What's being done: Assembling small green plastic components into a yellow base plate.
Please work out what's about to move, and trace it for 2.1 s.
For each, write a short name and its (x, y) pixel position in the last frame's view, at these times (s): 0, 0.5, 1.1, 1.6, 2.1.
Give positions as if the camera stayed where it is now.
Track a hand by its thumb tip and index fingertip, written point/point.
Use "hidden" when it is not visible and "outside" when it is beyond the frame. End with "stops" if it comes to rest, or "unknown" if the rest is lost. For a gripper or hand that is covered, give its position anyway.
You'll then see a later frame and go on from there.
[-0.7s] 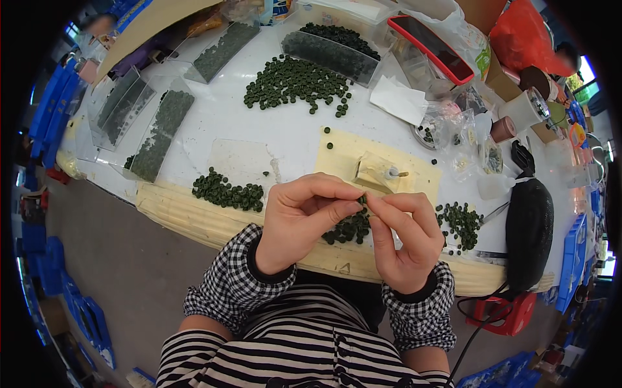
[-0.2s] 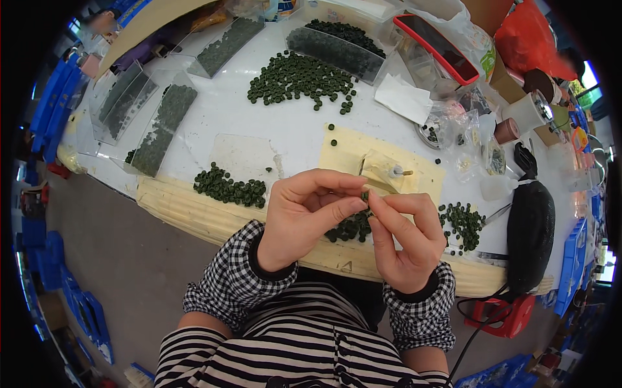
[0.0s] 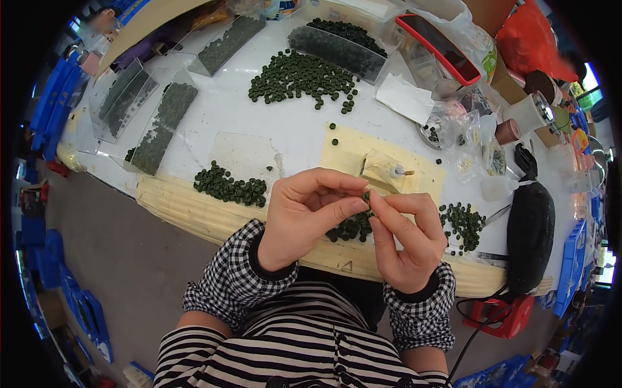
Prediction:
small round green plastic component: (366, 196) (321, 161) (321, 155) stops
left hand: (355, 209)/(362, 185) (317, 166)/(326, 154) (335, 203)/(336, 195) (322, 214)/(336, 199) (322, 214)/(338, 199)
right hand: (372, 217)/(372, 193) (386, 208)/(389, 184) (434, 194)/(441, 168) (437, 179)/(445, 153) (435, 172)/(441, 146)

